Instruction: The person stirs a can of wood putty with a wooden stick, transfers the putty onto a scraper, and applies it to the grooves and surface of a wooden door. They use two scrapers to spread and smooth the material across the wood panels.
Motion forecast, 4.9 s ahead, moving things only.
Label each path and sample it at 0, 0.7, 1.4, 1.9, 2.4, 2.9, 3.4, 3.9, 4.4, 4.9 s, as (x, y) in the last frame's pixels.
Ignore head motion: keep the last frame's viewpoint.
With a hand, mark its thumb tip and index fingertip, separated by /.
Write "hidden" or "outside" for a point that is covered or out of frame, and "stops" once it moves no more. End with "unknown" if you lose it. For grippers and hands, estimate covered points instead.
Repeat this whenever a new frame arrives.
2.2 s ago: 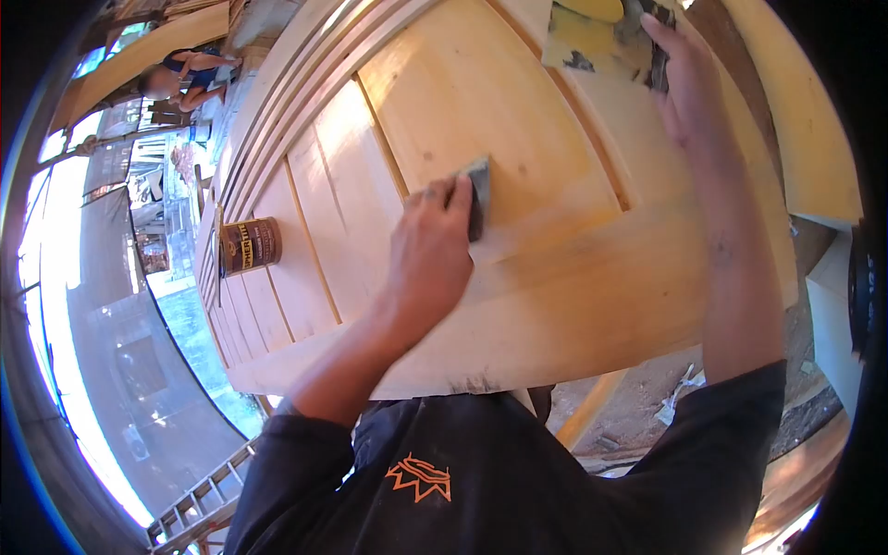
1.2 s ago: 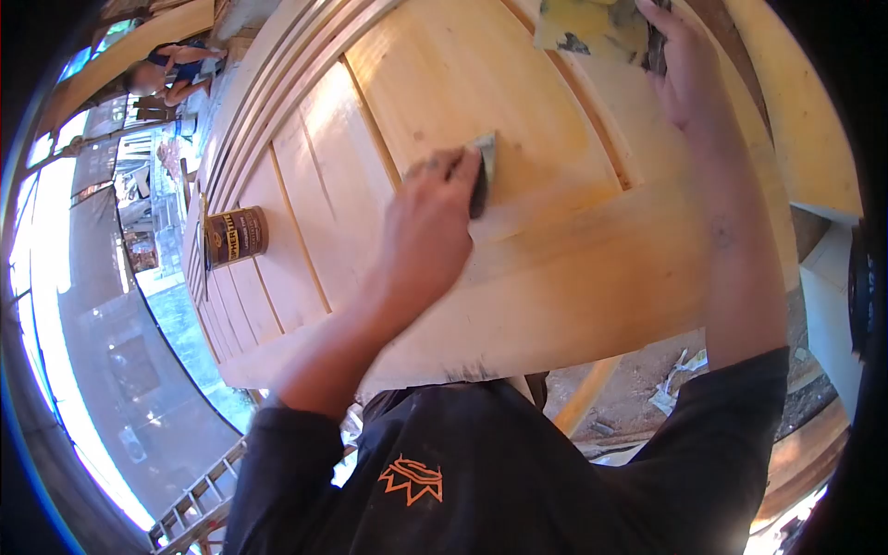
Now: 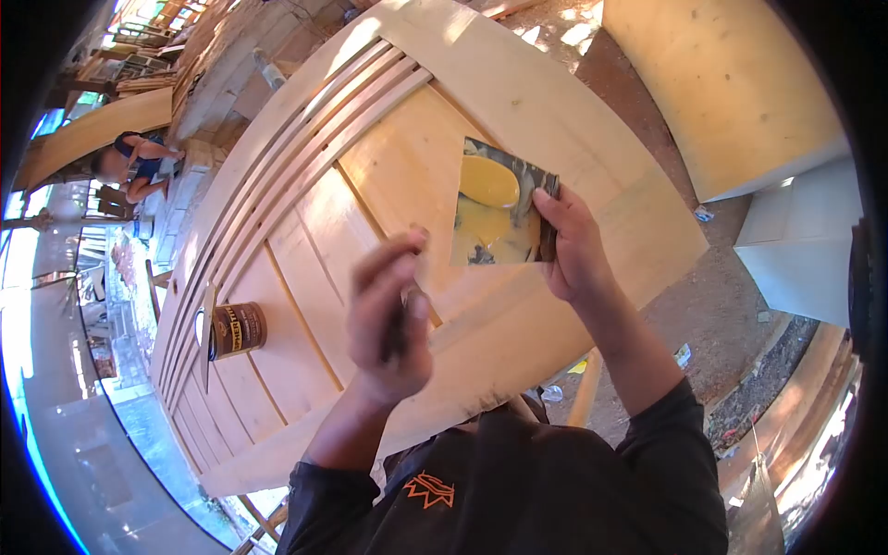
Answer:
dark metal scraper: (400, 316) (405, 352) (321, 392) (373, 382) (406, 336) (437, 242) (522, 215) (505, 208) (512, 232) (522, 219)
wide metal scraper with yellow putty: (504, 205) (465, 292) (438, 378) (458, 335) (488, 264) (642, 189) stops
left hand: (418, 294)/(408, 258) (404, 355)/(407, 366) (306, 396)/(320, 394) (350, 381)/(394, 374) (376, 332)/(425, 322) (409, 235)/(453, 228) (518, 232)/(539, 228) (501, 219)/(528, 208) (513, 239)/(541, 231) (501, 228)/(545, 229)
right hand: (539, 187)/(514, 176) (506, 289)/(484, 262) (469, 385)/(462, 365) (483, 334)/(479, 324) (521, 261)/(518, 257) (667, 198)/(662, 185) stops

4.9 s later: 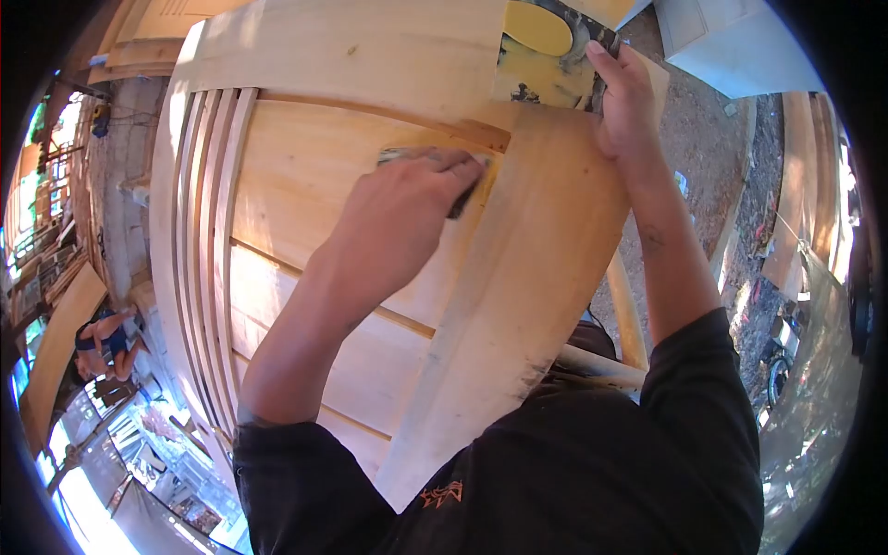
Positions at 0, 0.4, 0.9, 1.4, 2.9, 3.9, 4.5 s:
dark metal scraper: (437, 173) (390, 282) (450, 220) (439, 232) (377, 318) (379, 306) (259, 319)
left hand: (419, 201)/(472, 165) (384, 302)/(436, 277) (399, 216)/(446, 203) (392, 228)/(438, 210) (394, 358)/(410, 333) (372, 328)/(400, 311) (274, 345)/(259, 302)

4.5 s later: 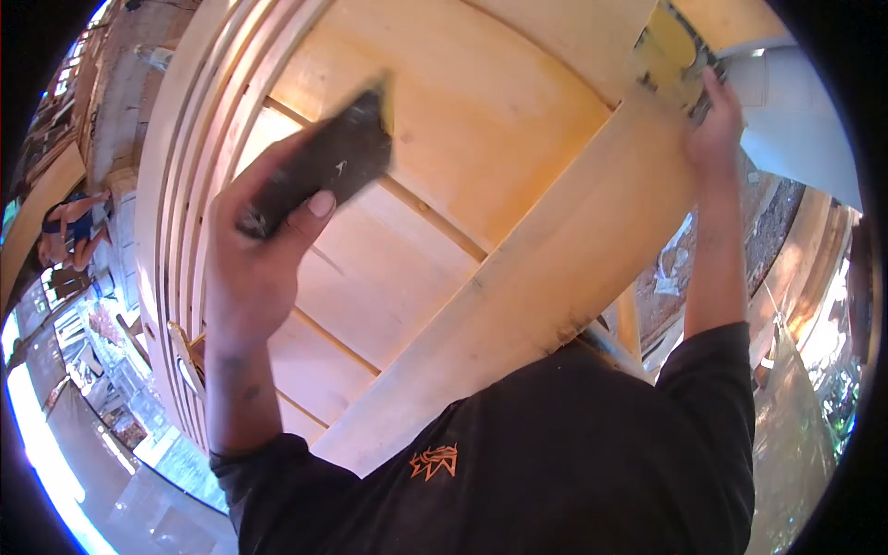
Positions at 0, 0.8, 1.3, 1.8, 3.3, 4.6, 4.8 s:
dark metal scraper: (330, 157) (336, 224) (392, 247) (399, 235) (384, 379) (351, 390) (339, 373)
wide metal scraper with yellow putty: (676, 62) (616, 147) (607, 158) (607, 157) (517, 307) (453, 303) (445, 295)
left hand: (336, 200)/(340, 135) (327, 237)/(326, 205) (365, 241)/(385, 228) (377, 226)/(388, 219) (380, 413)/(436, 381) (340, 421)/(386, 397) (325, 402)/(374, 373)
right hand: (699, 77)/(689, 60) (664, 154)/(646, 120) (654, 161)/(639, 130) (655, 163)/(640, 131) (565, 291)/(545, 270) (494, 284)/(472, 261) (481, 276)/(461, 264)

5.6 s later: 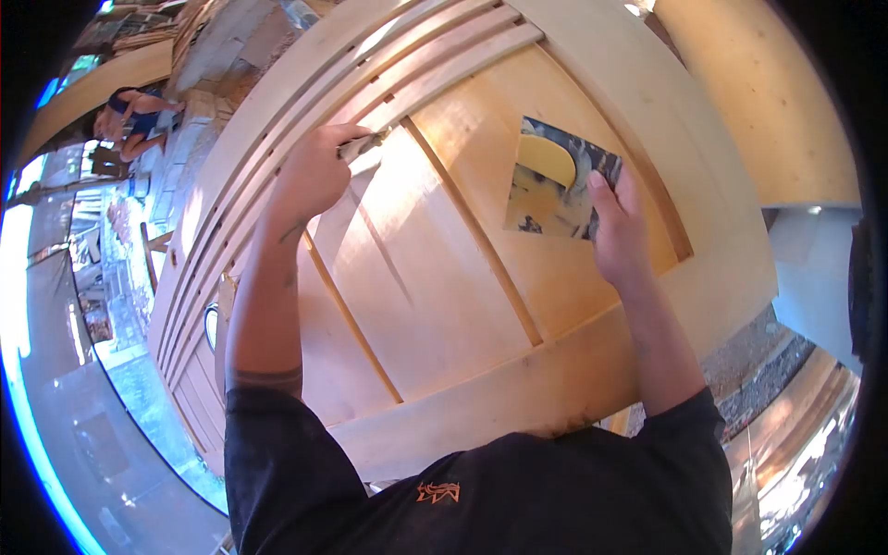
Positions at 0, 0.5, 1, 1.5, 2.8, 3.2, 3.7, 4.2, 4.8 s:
dark metal scraper: (359, 144) (382, 140) (416, 188) (469, 340) hidden (530, 297) (513, 277) (361, 332) (343, 433)
wide metal scraper with yellow putty: (561, 180) (571, 174) (599, 146) (598, 145) (595, 157) (608, 160) (615, 157) (515, 251) (452, 375)
left hand: (339, 159)/(367, 133) (364, 152)/(386, 124) (388, 210)/(413, 177) (483, 359)/(501, 320) (535, 289)/(536, 292) (542, 267)/(541, 270) (517, 260)/(516, 260) (355, 360)/(332, 324) (334, 453)/(356, 447)
right hand: (594, 172)/(579, 161) (607, 169)/(591, 157) (638, 146)/(624, 133) (633, 145)/(620, 138) (641, 140)/(626, 116) (650, 141)/(637, 117) (646, 141)/(632, 117) (561, 236)/(529, 216) (483, 365)/(465, 350)

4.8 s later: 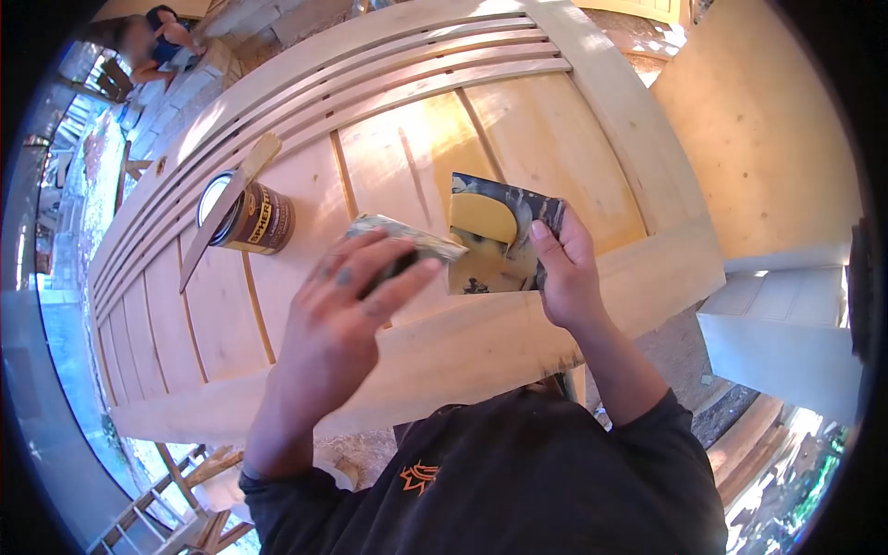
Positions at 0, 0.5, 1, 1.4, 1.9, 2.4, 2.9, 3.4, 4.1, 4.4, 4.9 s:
dark metal scraper: (402, 250) (445, 267) (419, 98) (420, 99) (434, 212) (390, 110) (390, 114) (395, 148) (395, 98) (395, 100) (370, 120)
wide metal scraper with yellow putty: (502, 234) (497, 205) (547, 146) (542, 145) (543, 147) (542, 145) stops
left hand: (364, 294)/(421, 258) (395, 278)/(448, 256) (405, 103)/(420, 93) (413, 100)/(424, 90) (430, 231)/(454, 204) (372, 118)/(393, 105) (374, 119)/(387, 106) (377, 156)/(395, 142) (378, 100)/(393, 91) (383, 105)/(397, 99) (351, 128)/(368, 115)
right hand: (535, 220)/(519, 210) (524, 194)/(515, 190) (572, 142)/(560, 134) (566, 142)/(552, 133) (571, 141)/(557, 133) (567, 139)/(553, 133) stops

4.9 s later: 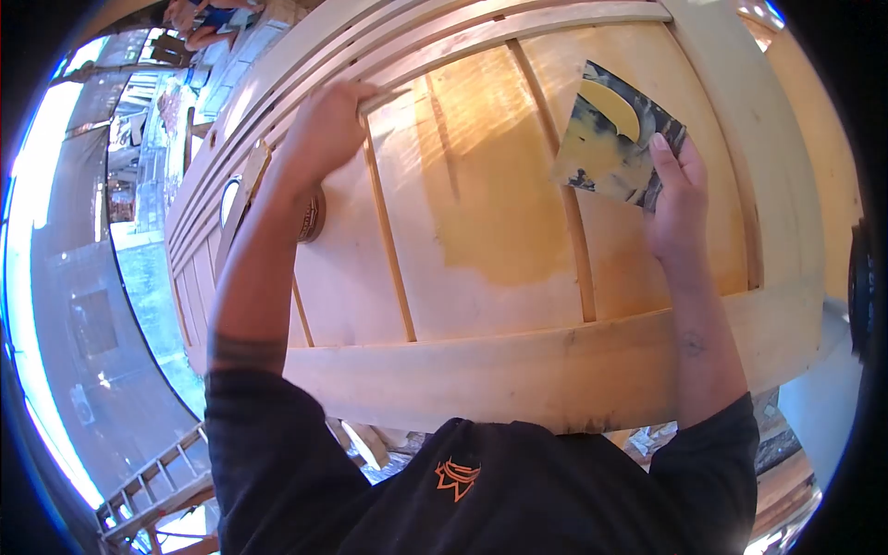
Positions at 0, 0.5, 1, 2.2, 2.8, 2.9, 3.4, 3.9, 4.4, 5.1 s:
dark metal scraper: (383, 99) (397, 100) (418, 139) (373, 82) (393, 102) (391, 101) (424, 256) (393, 76) (397, 67) (442, 281)
left hand: (356, 114)/(382, 91) (379, 105)/(399, 82) (389, 157)/(417, 131) (357, 93)/(369, 75) (379, 113)/(385, 90) (367, 113)/(381, 91) (407, 275)/(423, 242) (366, 86)/(388, 65) (369, 81)/(393, 62) (410, 298)/(435, 277)

